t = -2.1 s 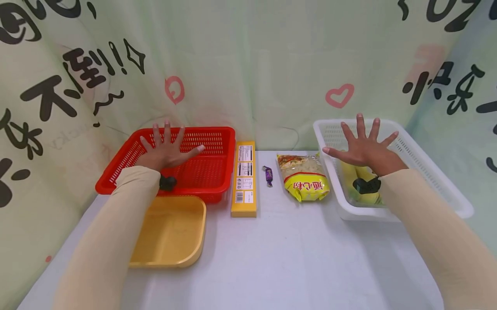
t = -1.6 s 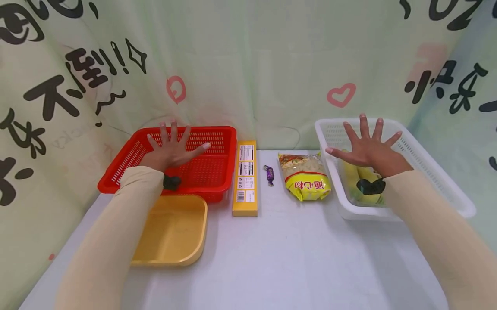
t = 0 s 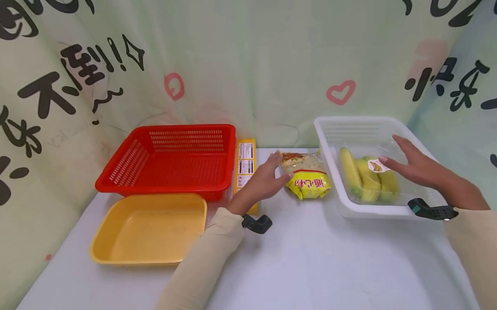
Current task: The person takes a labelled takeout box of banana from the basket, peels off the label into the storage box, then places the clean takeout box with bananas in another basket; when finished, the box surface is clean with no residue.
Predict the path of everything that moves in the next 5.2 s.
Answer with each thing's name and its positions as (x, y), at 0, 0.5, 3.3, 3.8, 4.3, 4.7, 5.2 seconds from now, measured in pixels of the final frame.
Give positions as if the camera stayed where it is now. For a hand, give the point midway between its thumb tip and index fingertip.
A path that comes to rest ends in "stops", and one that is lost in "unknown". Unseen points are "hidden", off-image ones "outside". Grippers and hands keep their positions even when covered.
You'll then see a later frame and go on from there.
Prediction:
clear plastic box of bananas: (374, 175) (374, 175) (377, 170) (377, 159) (370, 162) (351, 167) (329, 178)
white banana sticker label: (377, 165) (377, 165) (385, 158) (392, 147) (386, 147) (364, 153) (340, 162)
left hand: (294, 164) (328, 164) (354, 181) (343, 166) (310, 130) (301, 126) (281, 137)
right hand: (391, 148) (398, 154) (417, 161) (424, 148) (412, 146) (389, 148) (360, 152)

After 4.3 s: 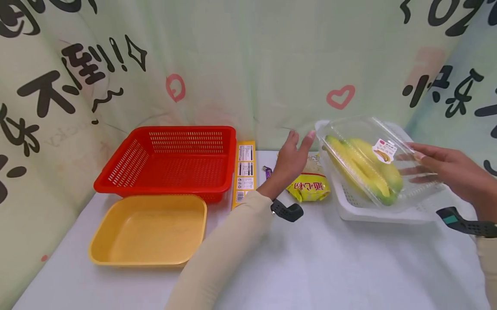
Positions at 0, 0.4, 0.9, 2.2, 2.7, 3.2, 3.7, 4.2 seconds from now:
clear plastic box of bananas: (369, 165) (351, 170) (330, 181) (299, 228) (294, 241) (287, 247) (283, 251) (283, 251)
white banana sticker label: (384, 151) (363, 156) (339, 165) (304, 218) (297, 231) (288, 238) (283, 238) (284, 238)
left hand: (310, 133) (302, 130) (282, 139) (258, 198) (254, 220) (248, 227) (247, 231) (246, 231)
right hand: (409, 151) (387, 152) (359, 156) (318, 190) (308, 199) (300, 206) (294, 209) (297, 200)

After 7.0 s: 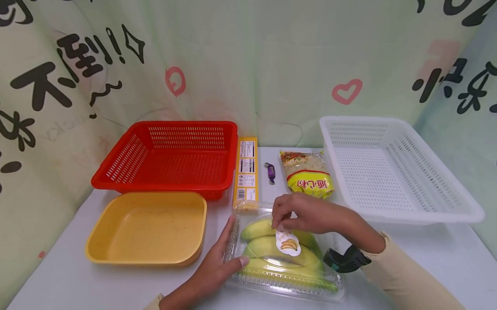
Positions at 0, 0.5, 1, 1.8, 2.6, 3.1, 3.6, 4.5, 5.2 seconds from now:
white banana sticker label: (287, 241) (290, 241) (292, 239) (304, 226) (281, 212) (253, 211) (228, 216) (203, 219) (194, 218)
right hand: (283, 227) (284, 223) (288, 221) (302, 210) (281, 200) (256, 199) (232, 205) (210, 208) (200, 208)

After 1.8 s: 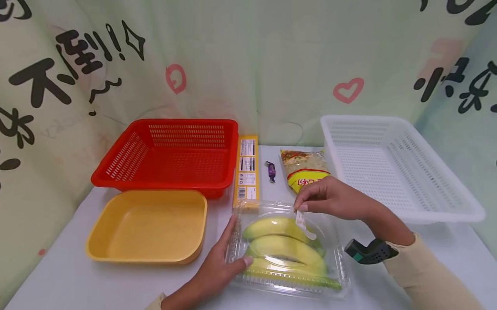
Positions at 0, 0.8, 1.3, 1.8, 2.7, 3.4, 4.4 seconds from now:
white banana sticker label: (304, 225) (282, 211) (254, 209) (229, 215) (203, 218) (195, 217) (192, 226)
left hand: (249, 231) (243, 225) (224, 226) (185, 216) (132, 218) (125, 228) (125, 227)
right hand: (303, 209) (282, 199) (257, 198) (233, 204) (211, 206) (201, 207) (205, 204)

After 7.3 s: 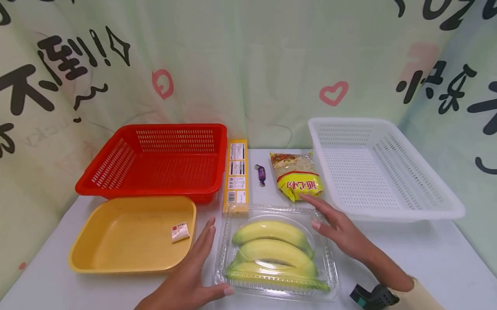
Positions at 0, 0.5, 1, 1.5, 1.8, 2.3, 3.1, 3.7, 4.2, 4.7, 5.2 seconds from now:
clear plastic box of bananas: (274, 252) (275, 252) (274, 251) (270, 243) (266, 234) (257, 215) (233, 175) (207, 160) (189, 146) (169, 150) (166, 151)
left hand: (231, 251) (238, 250) (238, 250) (230, 245) (226, 238) (214, 218) (191, 180) (169, 165) (151, 154) (133, 155) (136, 152)
right hand: (310, 207) (314, 212) (313, 211) (309, 204) (311, 196) (303, 176) (277, 142) (257, 125) (246, 114) (223, 121) (218, 128)

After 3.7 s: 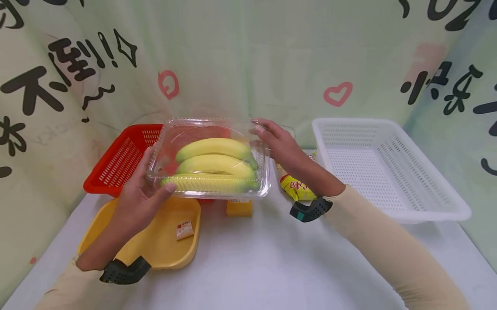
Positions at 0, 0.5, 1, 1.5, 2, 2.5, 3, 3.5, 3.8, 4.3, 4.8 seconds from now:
clear plastic box of bananas: (211, 159) (194, 146) (174, 149) (171, 151) (174, 155) (175, 155) (172, 158) (172, 162) (172, 162) (175, 166) (175, 167)
left hand: (174, 164) (157, 154) (139, 154) (142, 152) (147, 157) (149, 160) (149, 163) (148, 168) (149, 168) (153, 169) (162, 164)
right hand: (261, 126) (250, 114) (227, 122) (222, 128) (220, 139) (221, 138) (217, 141) (212, 147) (211, 149) (211, 151) (220, 145)

